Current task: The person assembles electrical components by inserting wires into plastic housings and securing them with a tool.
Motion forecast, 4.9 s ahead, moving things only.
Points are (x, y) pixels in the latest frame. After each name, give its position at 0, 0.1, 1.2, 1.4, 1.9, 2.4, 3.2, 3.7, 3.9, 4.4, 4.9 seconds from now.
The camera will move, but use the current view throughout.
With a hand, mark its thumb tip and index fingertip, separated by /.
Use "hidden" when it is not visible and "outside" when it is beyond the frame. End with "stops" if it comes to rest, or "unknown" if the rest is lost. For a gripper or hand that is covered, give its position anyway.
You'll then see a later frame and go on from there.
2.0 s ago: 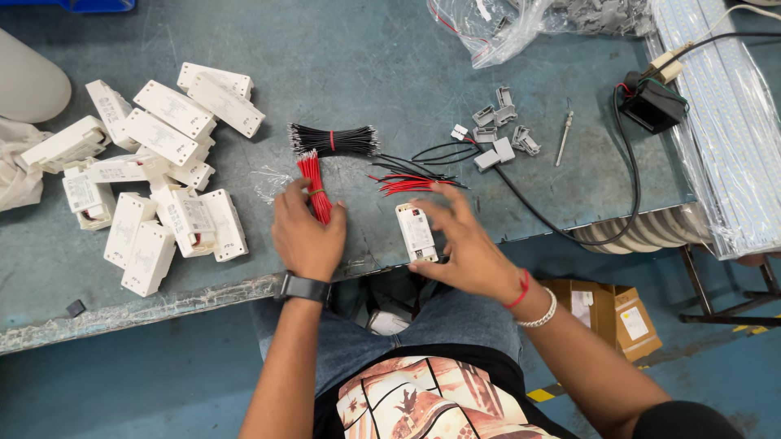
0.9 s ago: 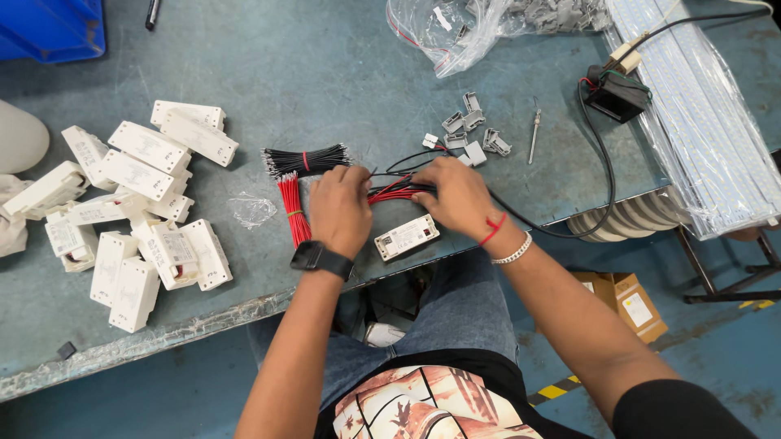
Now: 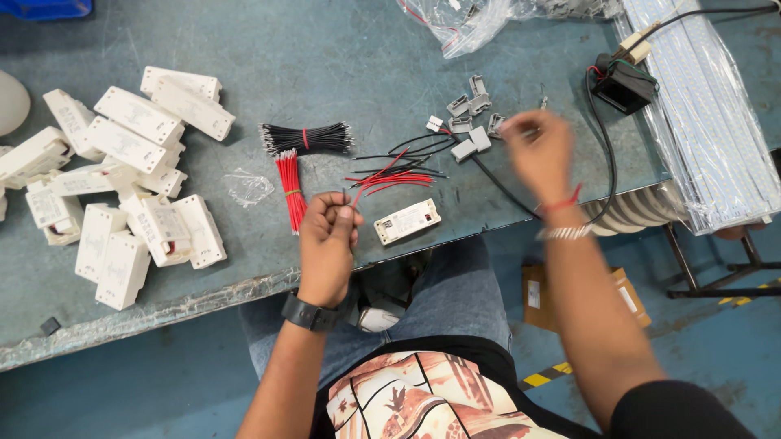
white LED driver housing: (408, 222) (408, 222) (408, 222) (408, 222) (402, 228) (377, 213) (382, 208) (381, 209) (383, 209) (397, 211) (395, 223)
thin metal screwdriver: (542, 118) (543, 123) (394, 201) (389, 206) (383, 216) (422, 187) (367, 187) (363, 189) (364, 194) (525, 131) (549, 143)
short red wire: (376, 178) (376, 182) (369, 230) (368, 230) hidden hidden (360, 203) hidden hidden hidden (359, 226)
short black wire: (345, 200) (348, 204) (371, 233) (370, 233) hidden hidden (361, 209) hidden hidden hidden (360, 233)
left hand: (349, 209)/(351, 202) (355, 217)/(358, 207) (369, 234)/(366, 234) (371, 234)/(366, 234) (376, 235)/(371, 234) (339, 226)/(344, 213) (347, 229)/(348, 213) (349, 220)/(351, 212) (354, 218)/(355, 207) (360, 229)/(363, 225) (353, 229)/(348, 227)
right hand: (502, 132)/(508, 130) (533, 116)/(552, 113) (403, 203)/(397, 175) (397, 209)/(389, 185) (390, 216)/(382, 203) (421, 193)/(434, 156) (372, 188)/(363, 155) (374, 193)/(358, 172) (380, 195)/(361, 177) (519, 138)/(528, 110) (476, 159)/(464, 138)

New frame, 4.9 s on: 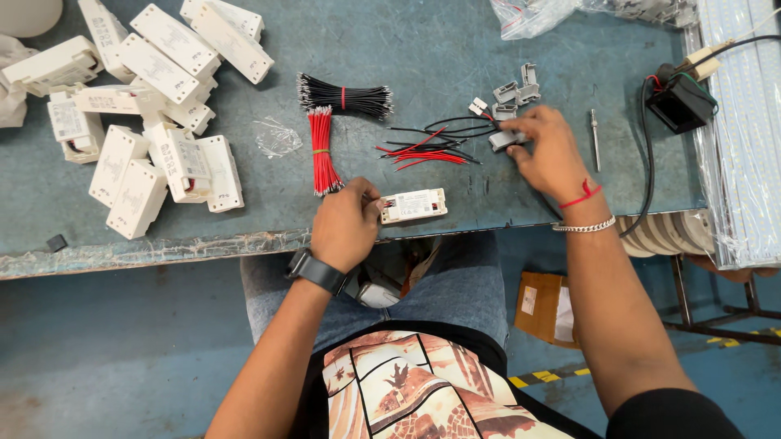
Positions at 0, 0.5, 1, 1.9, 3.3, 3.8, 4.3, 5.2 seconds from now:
white LED driver housing: (412, 205) (410, 208) (405, 211) (384, 219) (395, 347) (390, 269) (405, 20) outside
grey plastic end cap: (504, 140) (479, 150) (431, 190) (374, 219) (411, 370) hidden hidden hidden
short red wire: (383, 200) (381, 204) (381, 207) hidden (443, 331) (341, 189) outside hidden
short black wire: (383, 207) (382, 211) hidden hidden (437, 335) (339, 194) outside hidden
left hand: (377, 203)/(372, 200) (374, 209)/(376, 200) (373, 209)/(376, 203) (368, 216)/(369, 194) (500, 331)/(436, 269) (377, 211)/(392, 198) (316, 186)/(291, 167) (312, 187)/(295, 171)
right hand: (510, 151)/(503, 127) (480, 169)/(483, 129) (435, 211)/(427, 169) (389, 236)/(383, 205) (490, 338)/(422, 291) (392, 298)/(388, 221) (433, 35)/(432, 44) (423, 155)/(422, 133)

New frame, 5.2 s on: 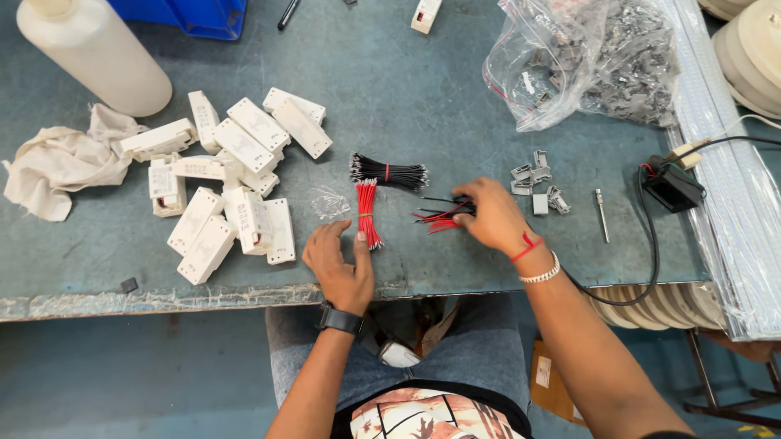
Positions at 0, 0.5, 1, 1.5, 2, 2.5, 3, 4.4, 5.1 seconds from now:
white LED driver housing: (246, 219) (248, 216) (354, 210) (443, 251) (449, 238) (449, 238) (435, 247) (439, 266) (439, 266)
bunch of loose red and black wires: (447, 215) (462, 217) (457, 214) (454, 211) (467, 214) stops
short black wire: hidden hidden hidden hidden (439, 223) (468, 246) (415, 251) (438, 248) (436, 248)
left hand: (361, 237)/(348, 223) (272, 232)/(240, 208) (341, 230)/(327, 212) (425, 262)/(417, 246) (422, 230)/(430, 226) (442, 262)/(453, 261) (390, 256)/(391, 256) (399, 263)/(397, 260) (414, 257)/(410, 256)
right hand: (455, 216)/(455, 197) (484, 183)/(486, 178) (467, 211)/(473, 207) (470, 211)/(473, 210) (449, 256)/(447, 261) (477, 249)/(438, 225) (443, 267)/(430, 230) (498, 241)/(503, 227) (599, 212)/(608, 223)

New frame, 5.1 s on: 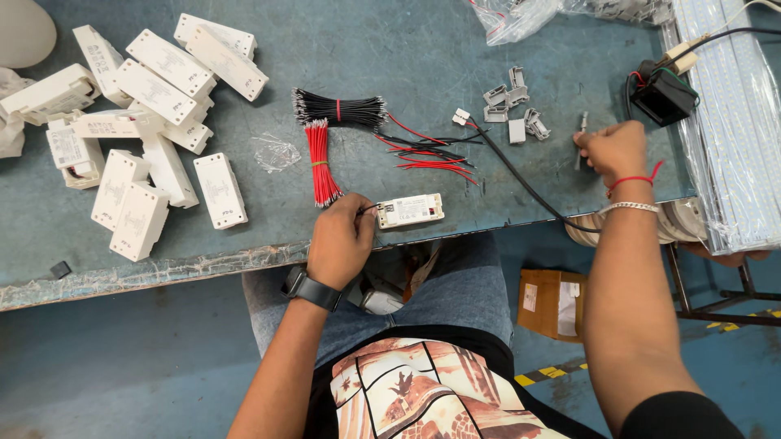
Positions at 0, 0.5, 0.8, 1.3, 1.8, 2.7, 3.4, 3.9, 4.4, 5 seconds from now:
white LED driver housing: (410, 211) (410, 211) (410, 211) (410, 211) (410, 211) (410, 211) (406, 200) stops
white LED driver housing: (221, 190) (221, 190) (221, 190) (221, 190) (221, 190) (221, 190) (220, 197) (404, 229) stops
thin metal screwdriver: (581, 139) (472, 158) (394, 189) (387, 193) (383, 202) (489, 166) hidden hidden hidden (424, 195)
short black wire: (369, 209) (371, 212) (371, 214) (367, 216) (376, 217) (355, 195) stops
short black wire: hidden hidden hidden hidden hidden (345, 211) (208, 208) (290, 216) (374, 223) (379, 223)
left hand: (371, 210)/(367, 209) (373, 214)/(369, 212) (370, 216)/(367, 214) (366, 218)/(364, 216) (374, 219)/(369, 218) (362, 213)/(349, 197) (240, 210)/(202, 211) (409, 260)/(405, 228) (370, 228)/(378, 219) (372, 224)/(374, 222)
right hand: (578, 136)/(586, 148) (474, 175)/(492, 113) (401, 193)/(397, 154) (396, 200)/(392, 165) (394, 206)/(386, 183) (486, 166)/(480, 146) (407, 218)/(411, 182) (398, 256)/(399, 213) (427, 223)/(428, 199) (414, 196)/(417, 196)

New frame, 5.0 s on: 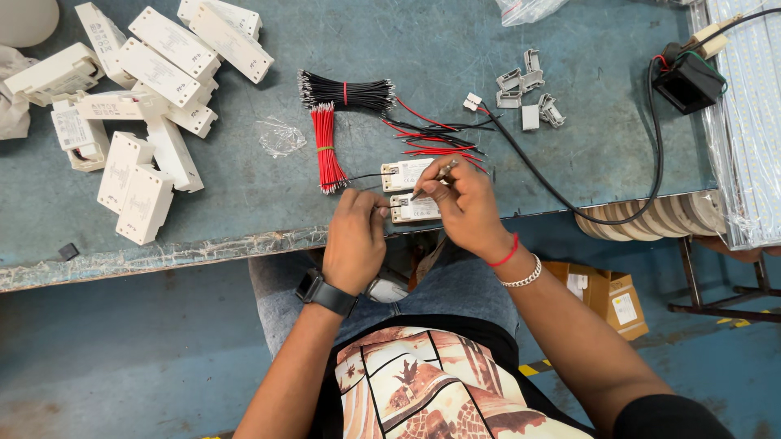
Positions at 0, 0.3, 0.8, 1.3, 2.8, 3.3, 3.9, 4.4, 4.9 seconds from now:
thin metal screwdriver: (437, 177) (428, 183) (421, 190) (477, 151) (472, 169) (438, 141) (418, 152) (411, 152) (452, 152)
short red wire: hidden hidden hidden hidden (375, 144) (383, 169) (390, 170) (394, 171) (372, 174)
short red wire: hidden hidden hidden hidden (385, 144) (387, 155) (389, 165) hidden hidden
left hand: (381, 208)/(383, 206) (384, 207)/(384, 205) (387, 209)/(385, 205) (392, 210)/(388, 205) (386, 155)/(385, 148) (375, 169)/(376, 165) (381, 175)/(377, 172) (384, 179)/(383, 170) (382, 176)/(387, 161)
right hand: (424, 180)/(427, 179) (418, 187)/(422, 184) (414, 194)/(413, 192) (462, 156)/(459, 155) (483, 140)/(458, 161) (425, 142)/(430, 137) (408, 158)/(411, 153) (410, 163)/(406, 153) (433, 158)/(439, 152)

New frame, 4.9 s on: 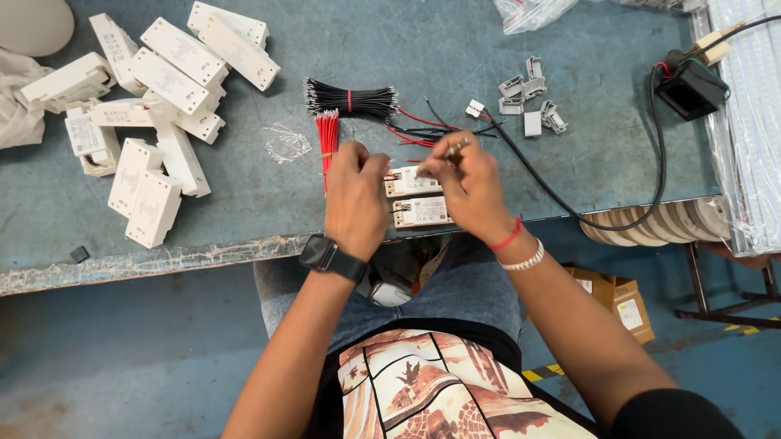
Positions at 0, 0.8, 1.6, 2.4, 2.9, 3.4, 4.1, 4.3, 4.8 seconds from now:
white LED driver housing: (423, 211) (423, 211) (423, 211) (451, 202) (423, 206) (382, 221) (369, 226) (371, 226) (378, 282)
thin metal screwdriver: (449, 154) (425, 187) (417, 193) (513, 168) (563, 155) stops
grey plastic end cap: (532, 123) (532, 123) (532, 123) (530, 115) (482, 153) (397, 216) (392, 219) (397, 213) (438, 270)
short black wire: (397, 210) hidden hidden (397, 205) (393, 206) hidden hidden hidden (421, 260)
short red wire: hidden (399, 205) hidden (396, 201) (394, 203) hidden hidden hidden (449, 270)
left hand: (381, 177)/(385, 163) (386, 211)/(390, 209) (390, 209)/(393, 203) (390, 207)/(397, 201) (384, 207)/(390, 198) (379, 211)/(372, 195) (379, 211)/(374, 196) (380, 218)/(376, 201) (490, 311)/(418, 195)
right hand: (431, 160)/(437, 154) (415, 197)/(416, 185) (426, 201)/(413, 193) (517, 123)/(528, 106) (481, 160)/(480, 139) (401, 228)/(384, 204) (402, 229)/(383, 208) (404, 233)/(386, 194) (431, 289)/(421, 242)

